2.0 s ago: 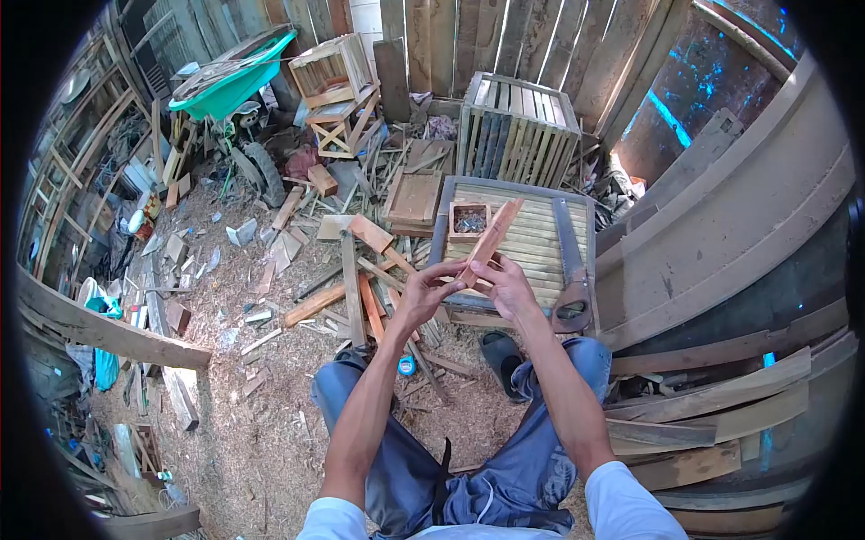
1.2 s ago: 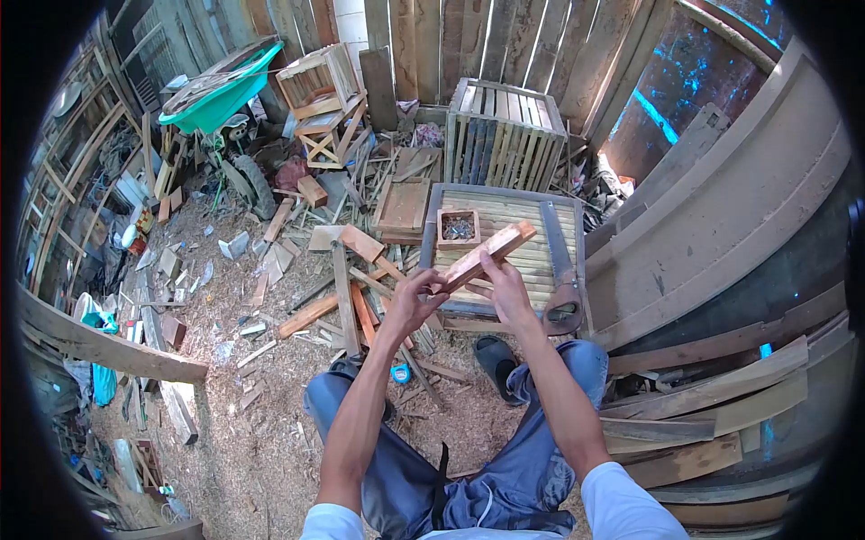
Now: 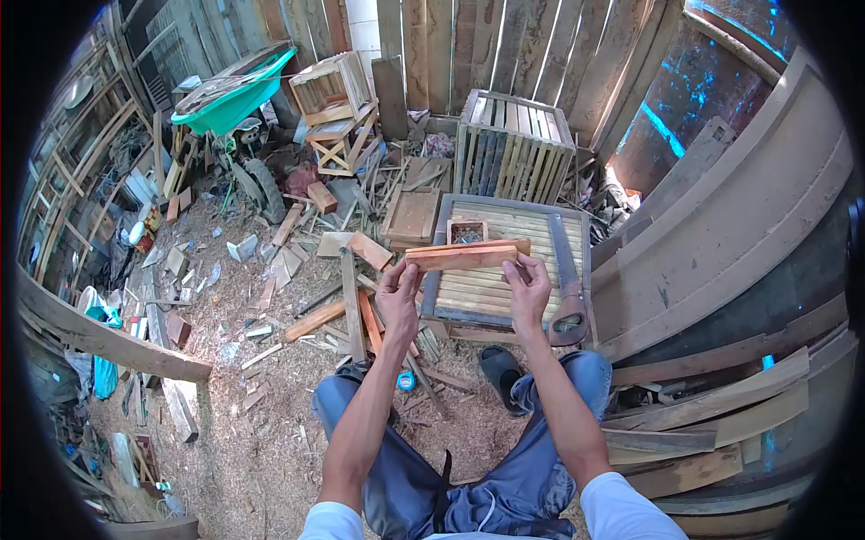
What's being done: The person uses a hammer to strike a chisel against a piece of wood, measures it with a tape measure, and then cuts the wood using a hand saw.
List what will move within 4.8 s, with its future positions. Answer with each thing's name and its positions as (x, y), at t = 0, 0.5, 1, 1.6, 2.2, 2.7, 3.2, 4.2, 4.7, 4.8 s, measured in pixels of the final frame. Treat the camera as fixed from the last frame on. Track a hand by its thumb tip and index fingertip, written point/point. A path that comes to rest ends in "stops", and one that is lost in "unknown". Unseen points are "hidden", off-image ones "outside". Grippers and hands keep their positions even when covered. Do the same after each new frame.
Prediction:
left hand: (410, 269)/(407, 260) (406, 267)/(404, 255) (402, 266)/(400, 256) (404, 267)/(403, 261) (396, 267)/(393, 265) (396, 266)/(390, 261) (396, 265)/(380, 250) (422, 279)/(403, 258) (402, 271)/(405, 272) (405, 277)/(407, 277)
right hand: (506, 264)/(513, 258) (509, 263)/(513, 258) (509, 263)/(514, 254) (511, 261)/(519, 249) (508, 263)/(516, 251) (507, 262)/(516, 254) (503, 263)/(525, 250) (494, 278)/(491, 275) (499, 275)/(499, 263) (496, 283)/(502, 264)

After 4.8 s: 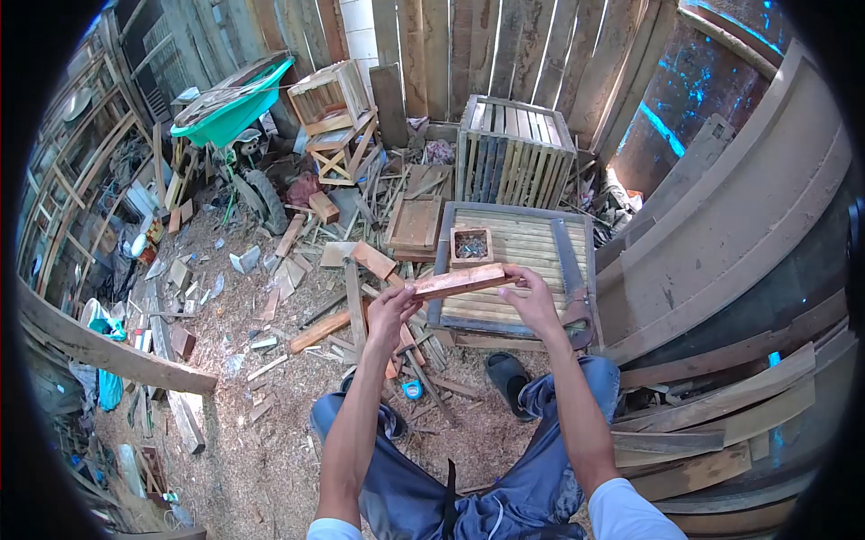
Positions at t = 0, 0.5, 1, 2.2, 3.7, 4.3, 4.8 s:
shorter pale wood strip: (458, 281) (474, 312) (466, 313) (478, 314) (474, 307) (471, 299) (471, 299)
blue tape measure: (412, 389) (412, 389) (412, 389) (428, 367) (523, 296) stops
left hand: (409, 287)/(412, 287) (439, 314)/(434, 314) (422, 311)/(421, 317) (428, 383)/(420, 366) (431, 300)/(426, 298) (426, 295)/(419, 287) (423, 295)/(419, 288)
right hand: (501, 291)/(506, 271) (515, 327)/(519, 306) (510, 308)/(507, 296) (419, 367)/(433, 367) (517, 307)/(525, 305) (511, 299)/(521, 298) (512, 299)/(520, 299)

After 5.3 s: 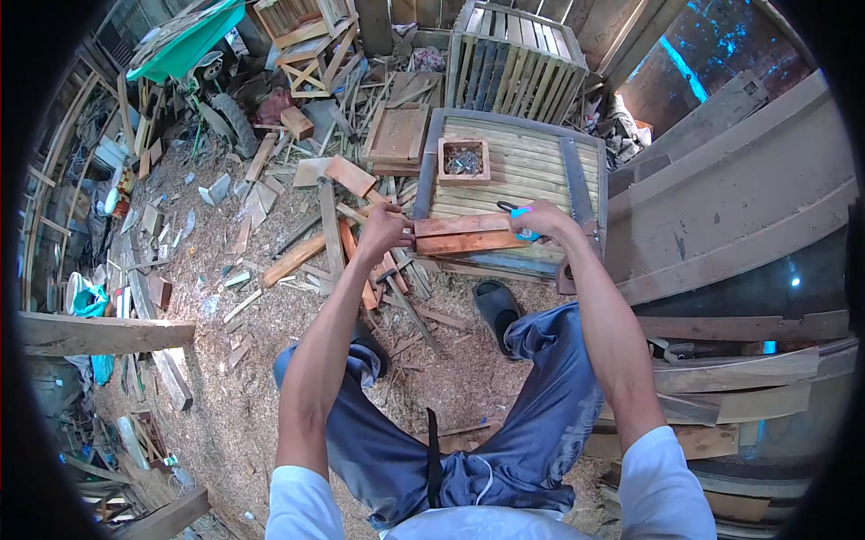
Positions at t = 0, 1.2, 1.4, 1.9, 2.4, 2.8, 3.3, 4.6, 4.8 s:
blue tape measure: (523, 221) (453, 223) (445, 225) (468, 220) (568, 221) (552, 242) (545, 229) (532, 211) (527, 211)
left hand: (403, 220)/(398, 209) (448, 240)/(437, 215) (428, 225)/(424, 217) (442, 221)/(433, 222) (404, 223)/(402, 229) (418, 244)/(417, 248) (408, 250)/(407, 253) (408, 219)/(403, 217) (411, 222)/(406, 220)
right hand: (513, 230)/(523, 230) (462, 200)/(445, 208) (452, 204)/(447, 187) (450, 235)/(459, 204) (557, 227)/(562, 215) (544, 252)/(549, 245) (536, 241)/(544, 228) (524, 214)/(533, 216) (519, 216)/(527, 217)

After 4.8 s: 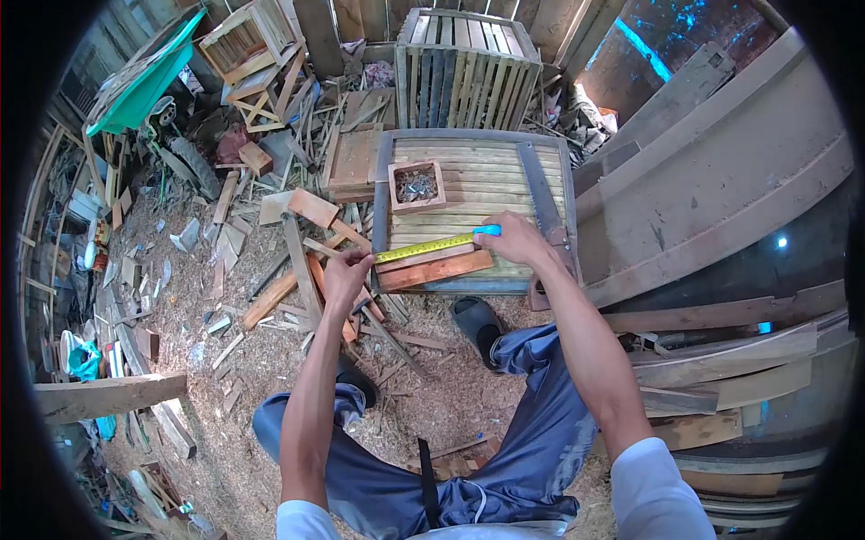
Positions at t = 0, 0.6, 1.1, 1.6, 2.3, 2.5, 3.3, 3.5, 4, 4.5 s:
right hand: (479, 239)/(489, 237) (475, 237)/(485, 238) (474, 238)/(482, 235) (478, 241)/(480, 236) (482, 243)/(483, 231) (484, 242)/(484, 232) (498, 234)/(499, 222) (497, 235)/(496, 225) (494, 235)/(491, 224) (490, 237)/(486, 226)

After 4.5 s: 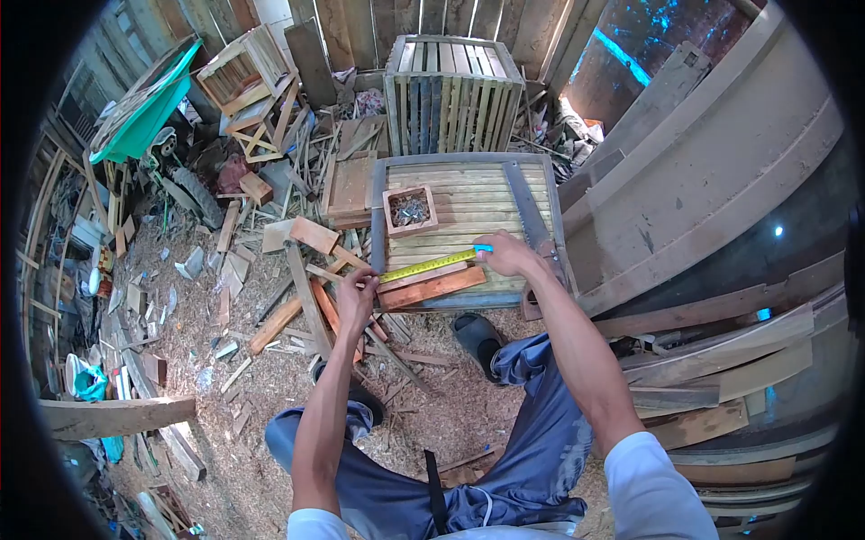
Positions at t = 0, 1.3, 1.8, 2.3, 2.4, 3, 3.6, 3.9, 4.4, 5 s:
left hand: (372, 280)/(372, 272) (375, 281)/(372, 274) (375, 281)/(374, 274) (372, 276)/(369, 271) (371, 275)/(369, 270) (373, 276)/(371, 271) (370, 272)/(368, 267) (373, 283)/(371, 279) (376, 290)/(374, 287) (377, 292)/(370, 290)

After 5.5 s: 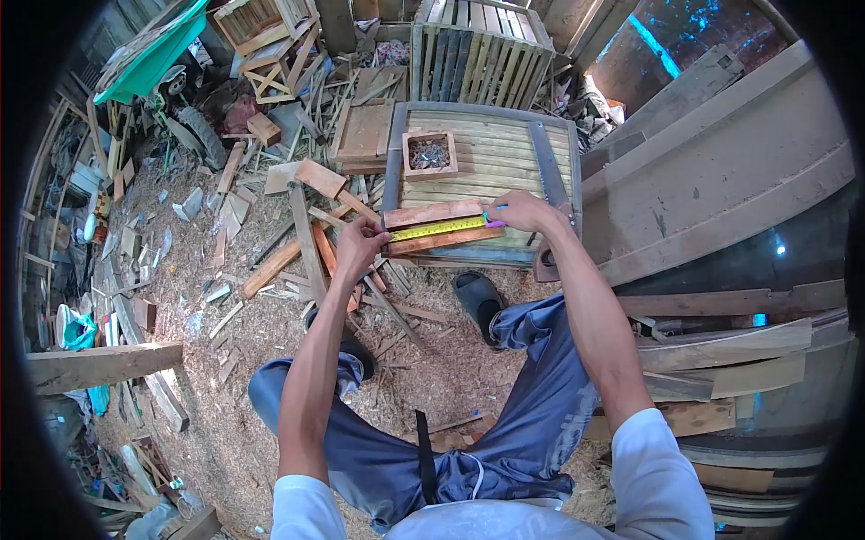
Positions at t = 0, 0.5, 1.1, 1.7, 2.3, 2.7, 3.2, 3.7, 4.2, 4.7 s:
blue tape measure: (497, 212) (498, 210) (499, 210) (490, 195) (494, 197) stops
left hand: (387, 235)/(378, 234) (389, 235)/(380, 234) (388, 237)/(379, 236) (375, 215)/(369, 213) (380, 218)/(376, 215) (387, 217)/(382, 211) stops
right hand: (490, 216)/(494, 216) (488, 213)/(496, 217) (488, 213)/(493, 214) (485, 201)/(487, 194) (492, 202)/(493, 196) (493, 204)/(492, 198) stops

